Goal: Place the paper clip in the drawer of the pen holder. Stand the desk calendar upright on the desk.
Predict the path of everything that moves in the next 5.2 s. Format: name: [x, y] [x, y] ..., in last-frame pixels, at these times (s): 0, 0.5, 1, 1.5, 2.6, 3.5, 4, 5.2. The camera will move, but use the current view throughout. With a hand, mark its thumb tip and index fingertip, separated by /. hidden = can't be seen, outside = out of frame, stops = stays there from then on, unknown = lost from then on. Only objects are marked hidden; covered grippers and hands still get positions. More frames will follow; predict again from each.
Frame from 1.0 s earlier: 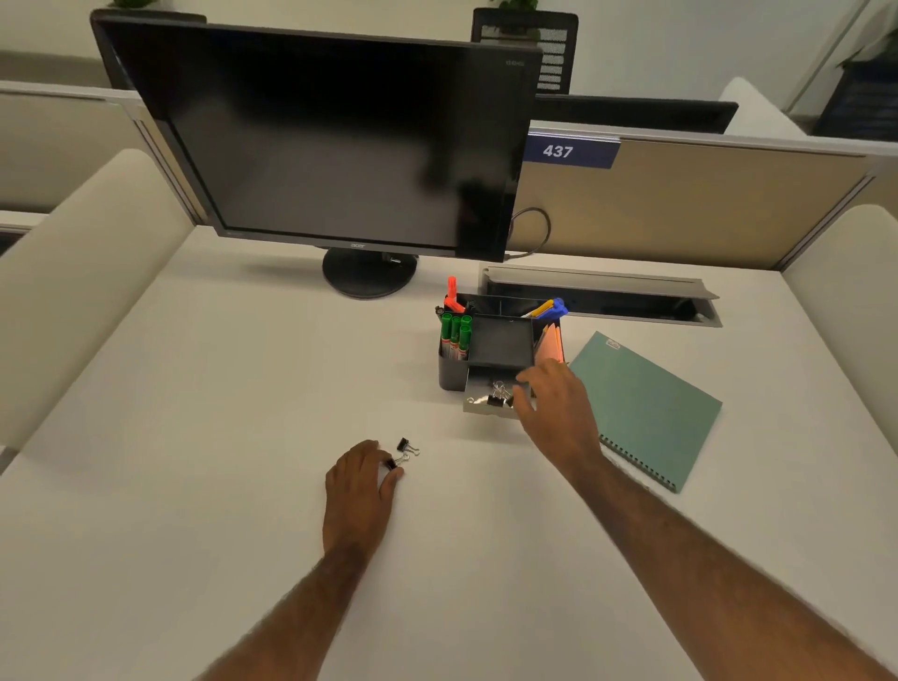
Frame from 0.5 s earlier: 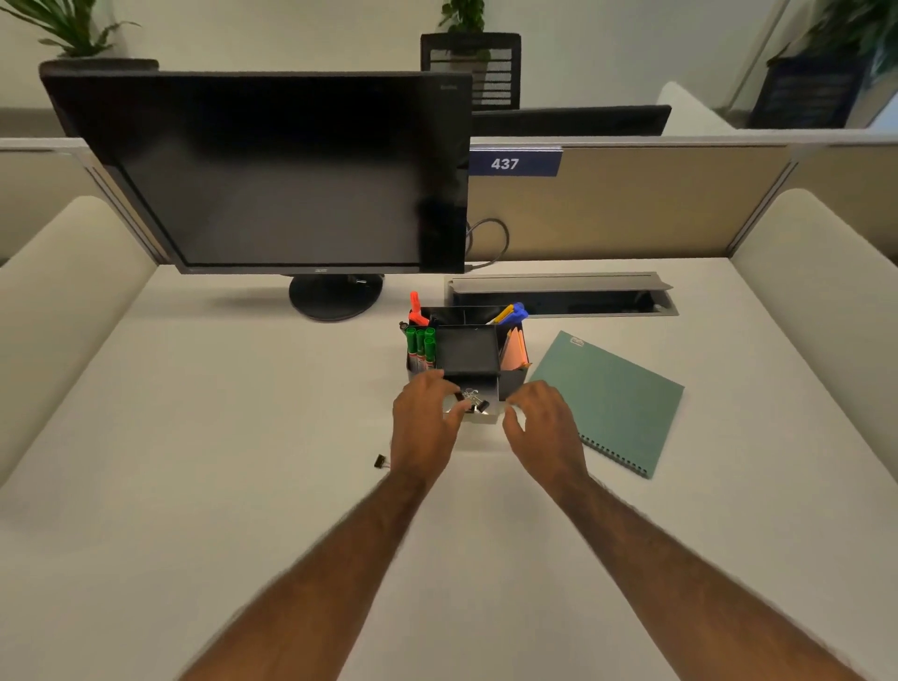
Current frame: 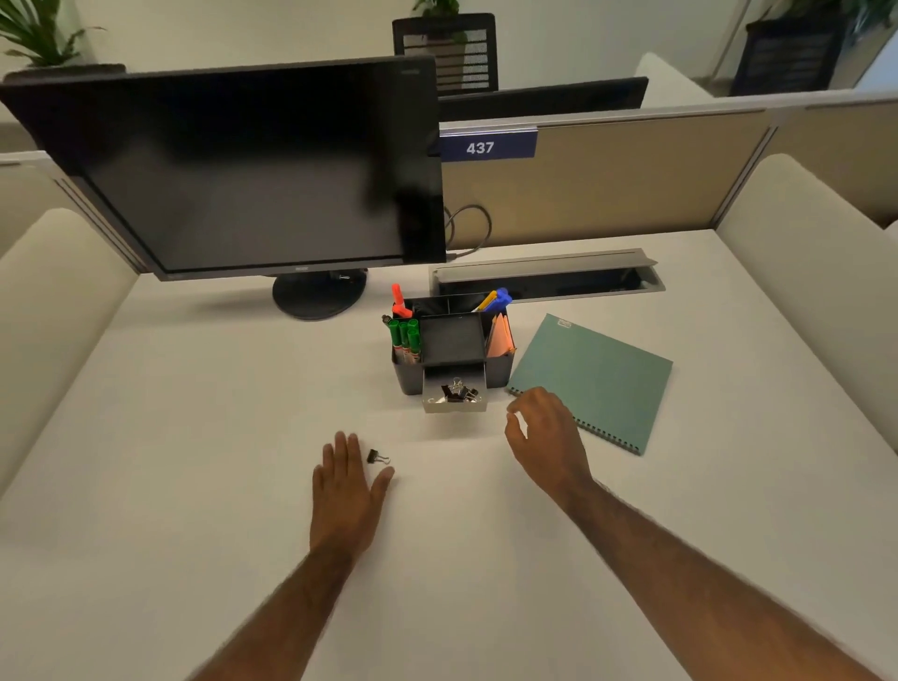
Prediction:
black binder clip: [375, 456] [381, 456] [410, 412] hidden hidden hidden hidden hidden
black pen holder: [452, 341] [452, 341] [452, 341] [452, 341] [450, 339] [456, 317] [458, 319] [451, 320]
small pen holder drawer: [455, 393] [455, 393] [455, 393] [464, 391] [453, 381] [460, 357] stops
green spiral desk calendar: [592, 382] [592, 382] [592, 382] [592, 382] [592, 382] [592, 382] [592, 382] [621, 373]
left hand: [384, 468]/[349, 433] [366, 473]/[377, 438] [409, 423]/[410, 404] [461, 395]/[444, 357] [434, 402]/[427, 359] [435, 379]/[431, 336] [430, 379]/[439, 346] [567, 311]/[550, 303]
right hand: [516, 417]/[514, 415] [472, 481]/[470, 478] [476, 454]/[475, 454] [479, 408]/[484, 394] [468, 375]/[465, 353] [477, 348]/[471, 326] [499, 361]/[494, 335] [703, 360]/[710, 362]

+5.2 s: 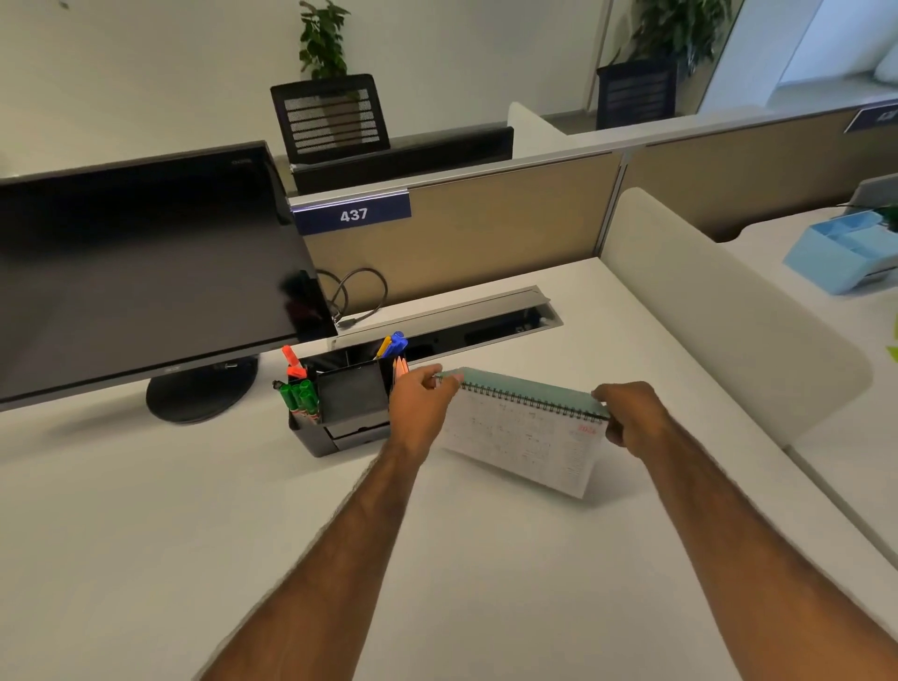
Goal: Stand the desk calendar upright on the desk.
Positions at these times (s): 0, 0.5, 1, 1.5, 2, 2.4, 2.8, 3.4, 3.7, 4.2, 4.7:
green spiral desk calendar: [522, 431] [540, 385] [545, 378] [609, 340] [629, 318] [629, 314] [629, 313] [631, 312] [644, 317] stops
left hand: [456, 379]/[441, 369] [470, 347]/[468, 348] [484, 329]/[491, 353] [542, 337]/[538, 351] [561, 331]/[551, 335] [569, 348]/[559, 331] [563, 356]/[554, 329] [569, 331]/[565, 323] [579, 344]/[572, 332] [585, 361]/[570, 327] [587, 374]/[562, 334]
right hand: [598, 402]/[603, 403] [631, 358]/[611, 373] [570, 400]/[573, 392] [656, 324]/[635, 349] [676, 316]/[664, 326] [661, 333]/[666, 337] [662, 331]/[672, 338] [671, 337]/[678, 341] [690, 339]/[687, 358] [682, 333]/[685, 344] [671, 343]/[699, 339]

